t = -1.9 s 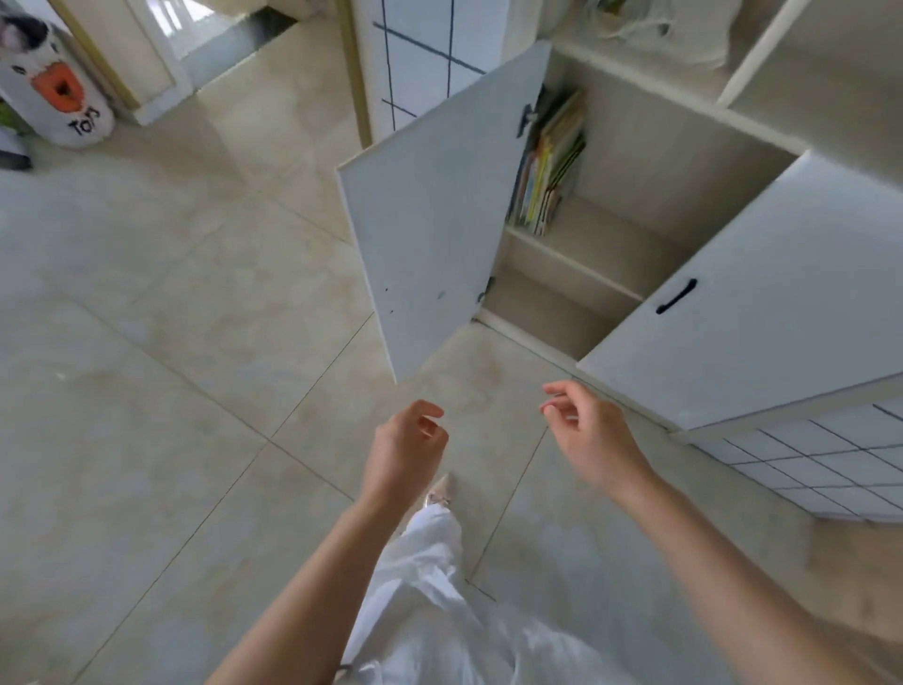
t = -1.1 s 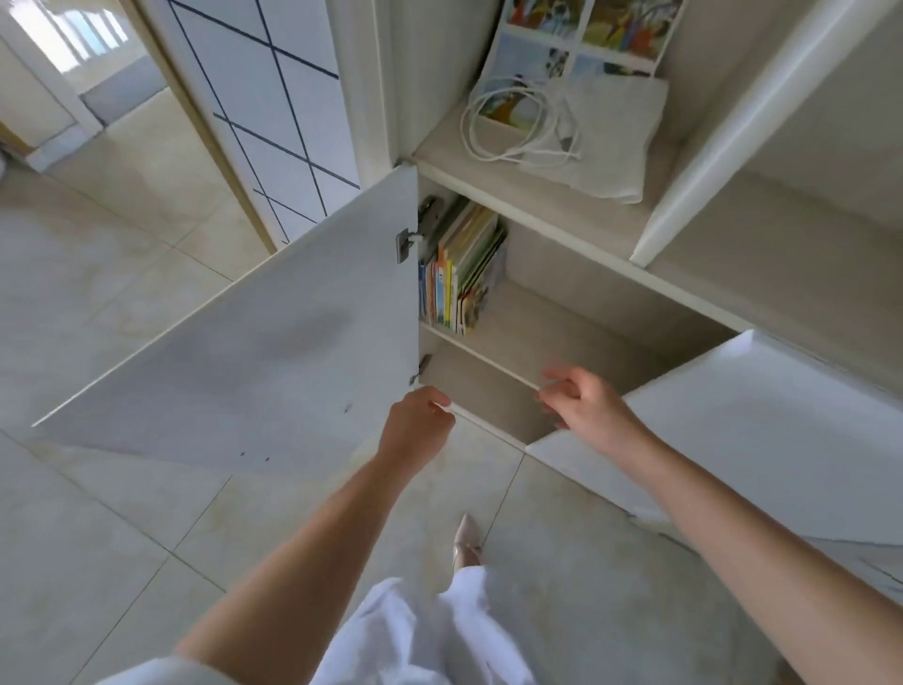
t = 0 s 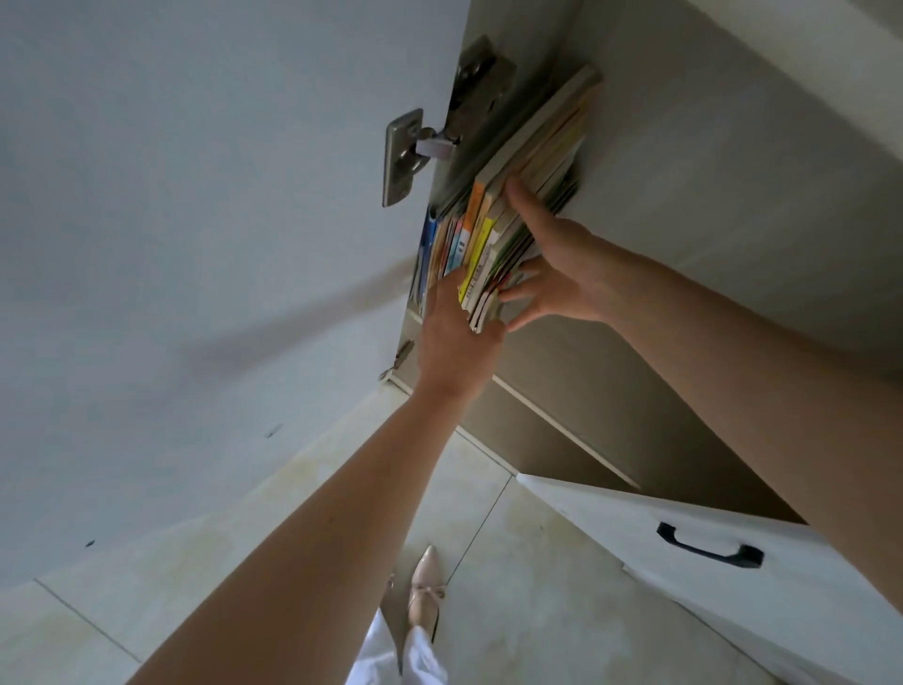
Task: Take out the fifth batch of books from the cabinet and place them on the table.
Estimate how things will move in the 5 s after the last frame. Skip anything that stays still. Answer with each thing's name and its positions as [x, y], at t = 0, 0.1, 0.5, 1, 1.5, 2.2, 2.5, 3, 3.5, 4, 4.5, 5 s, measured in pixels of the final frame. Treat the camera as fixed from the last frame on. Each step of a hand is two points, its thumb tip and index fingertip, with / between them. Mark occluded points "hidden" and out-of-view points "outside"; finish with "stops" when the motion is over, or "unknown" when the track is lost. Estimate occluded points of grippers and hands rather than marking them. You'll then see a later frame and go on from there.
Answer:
stack of colorful children's books: [516, 233] [515, 231] [529, 233] [546, 235] [516, 311] [505, 338] [519, 334] [519, 414] outside hidden hidden hidden
left hand: [499, 316]/[467, 261] [501, 320]/[466, 262] [495, 316]/[472, 265] [509, 305]/[485, 270] [478, 393]/[452, 356] [454, 394]/[439, 352] [466, 389]/[448, 343] [466, 498]/[430, 408] unknown
right hand: [499, 185]/[488, 232] [508, 171]/[484, 226] [532, 206]/[501, 226] [545, 222]/[519, 240] [546, 364]/[564, 303] [543, 358]/[540, 315] [557, 367]/[551, 347] [606, 453]/[604, 446] unknown

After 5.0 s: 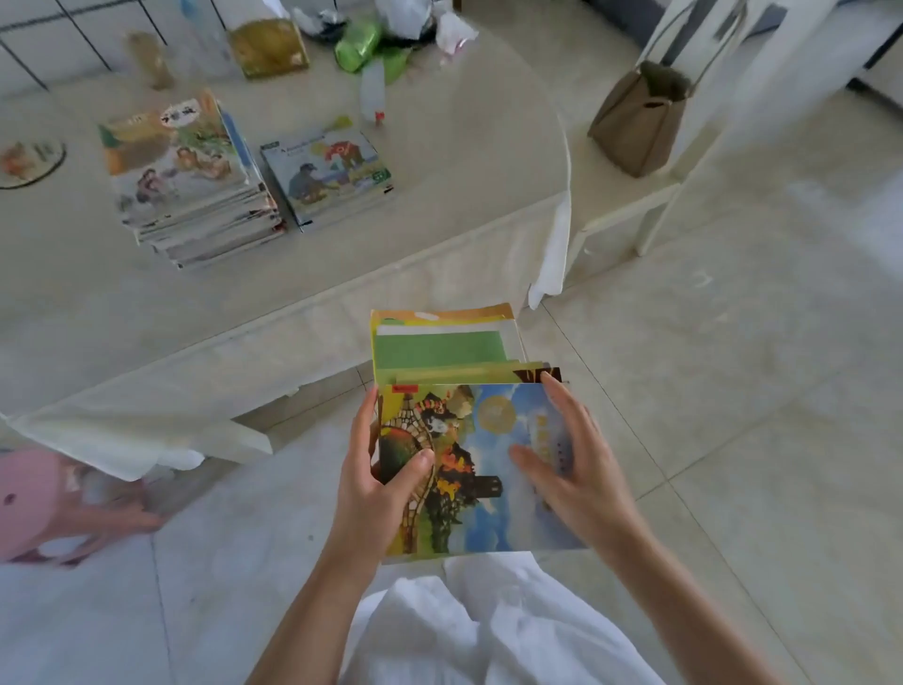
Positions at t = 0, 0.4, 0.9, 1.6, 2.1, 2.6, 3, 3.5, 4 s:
stack of colorful children's books: [468, 435] [437, 261] [356, 155] [324, 136] [349, 169] [330, 145] [316, 108] [313, 127] [309, 121]
left hand: [428, 451]/[379, 383] [408, 305]/[359, 261] [340, 203]/[291, 164] [320, 205]/[293, 179] [340, 219]/[319, 209] [345, 209]/[321, 205] [306, 139]/[300, 157] [300, 155]/[282, 187] [296, 159]/[260, 164]
right hand: [513, 449]/[540, 378] [481, 282]/[511, 220] [407, 195]/[405, 186] [378, 183]/[368, 142] [397, 209]/[387, 176] [388, 183]/[380, 161] [359, 134]/[365, 136] [348, 142]/[355, 145] [359, 146]/[360, 141]

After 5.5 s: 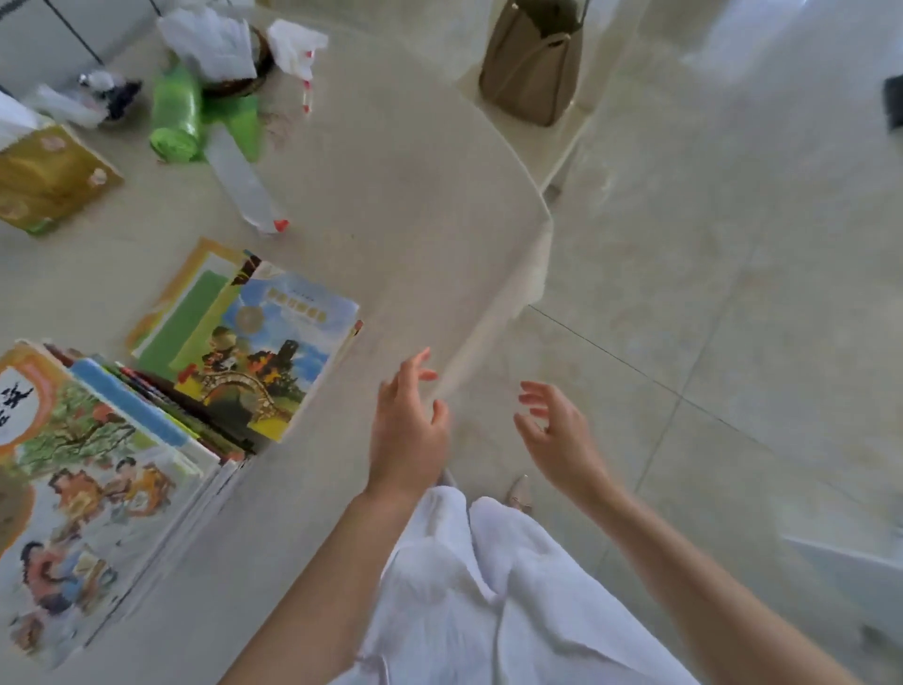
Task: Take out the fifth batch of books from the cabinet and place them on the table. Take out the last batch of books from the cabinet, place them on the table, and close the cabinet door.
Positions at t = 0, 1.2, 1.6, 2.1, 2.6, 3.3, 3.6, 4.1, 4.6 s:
left hand: [436, 399]/[429, 349] outside outside outside outside outside outside outside outside
right hand: [521, 414]/[521, 386] outside outside outside outside outside outside outside outside

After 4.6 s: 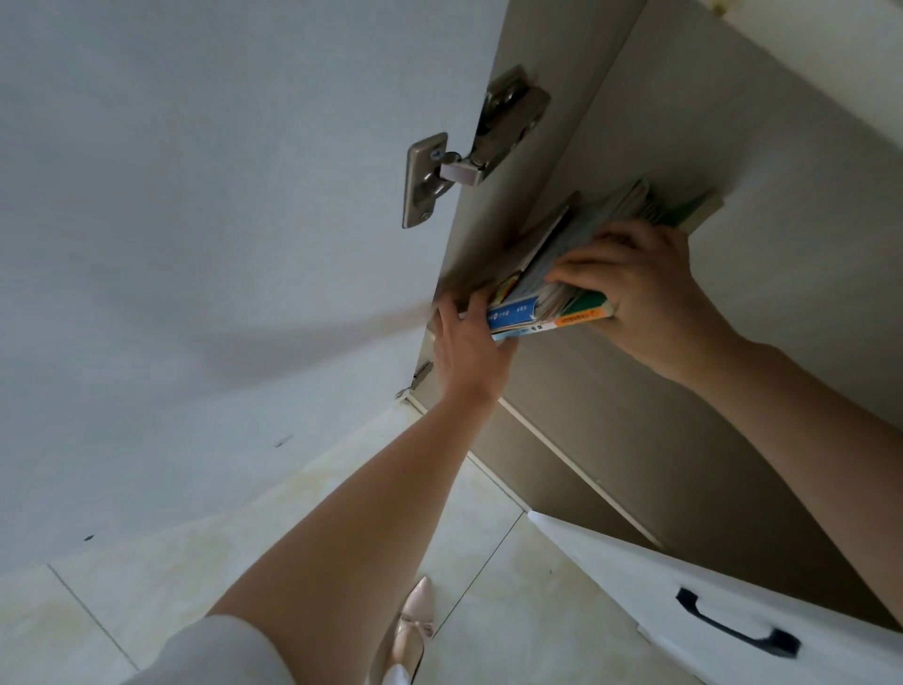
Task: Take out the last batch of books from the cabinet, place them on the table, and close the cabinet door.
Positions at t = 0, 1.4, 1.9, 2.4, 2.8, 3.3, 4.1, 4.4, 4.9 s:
stack of books with green math textbook: [557, 275] hidden [485, 424] [415, 562] outside outside hidden hidden hidden

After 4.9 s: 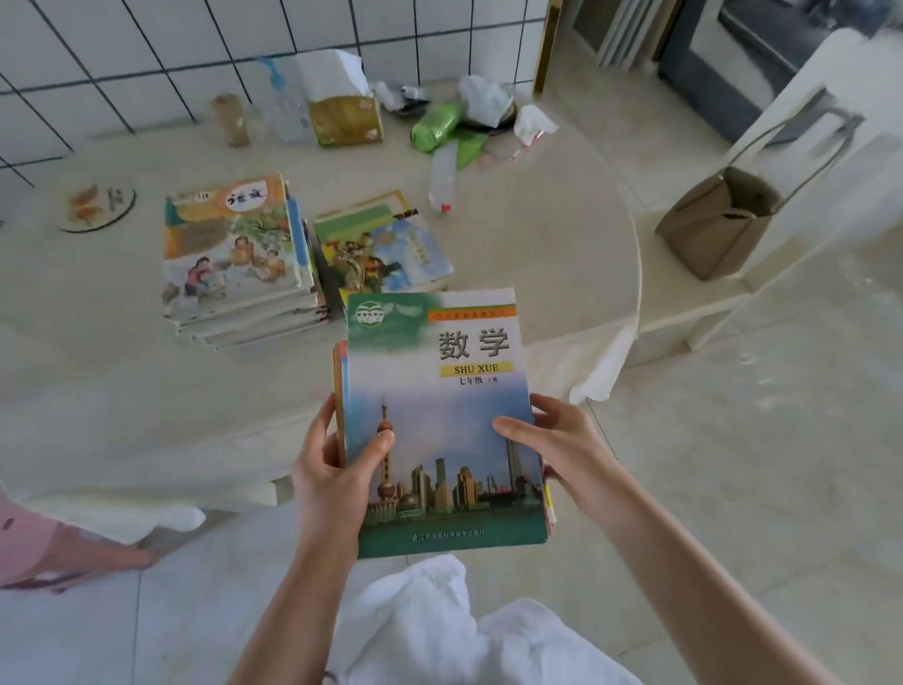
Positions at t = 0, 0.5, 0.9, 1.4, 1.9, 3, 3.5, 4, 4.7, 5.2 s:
stack of books with green math textbook: [440, 421] [428, 317] [432, 306] [437, 319] [428, 299] [386, 259] [384, 261] [379, 255] [369, 249] [361, 248]
left hand: [390, 434]/[340, 392] [379, 317]/[362, 289] [402, 303]/[379, 274] [400, 320]/[382, 291] [389, 300]/[373, 274] [343, 229]/[327, 243] [364, 255]/[345, 273] [355, 255]/[351, 265] [361, 252]/[359, 266] [429, 252]/[431, 246]
right hand: [496, 425]/[499, 403] [472, 303]/[480, 272] [477, 283]/[475, 258] [484, 293]/[481, 256] [469, 259]/[466, 236] [412, 205]/[413, 211] [409, 214]/[415, 213] [402, 222]/[418, 225] [408, 216]/[419, 224] [478, 226]/[482, 217]

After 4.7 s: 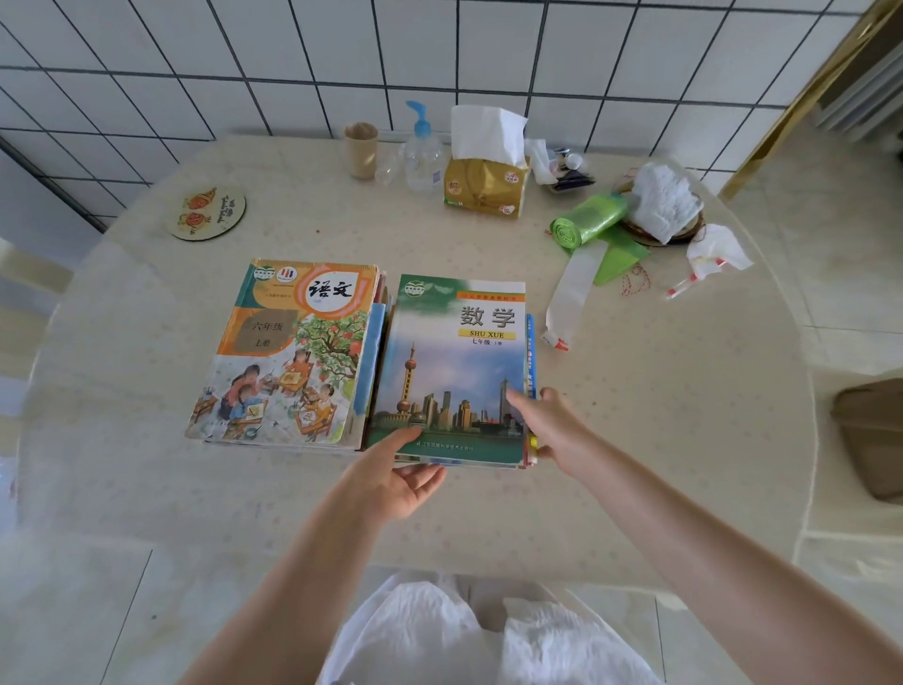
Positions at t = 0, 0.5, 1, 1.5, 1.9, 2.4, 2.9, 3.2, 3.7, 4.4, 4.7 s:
left hand: [431, 435]/[424, 441] [516, 477]/[521, 474] [569, 569]/[585, 572] outside outside unknown
right hand: [509, 391]/[519, 402] [596, 456]/[607, 430] [646, 643]/[663, 615] outside outside unknown

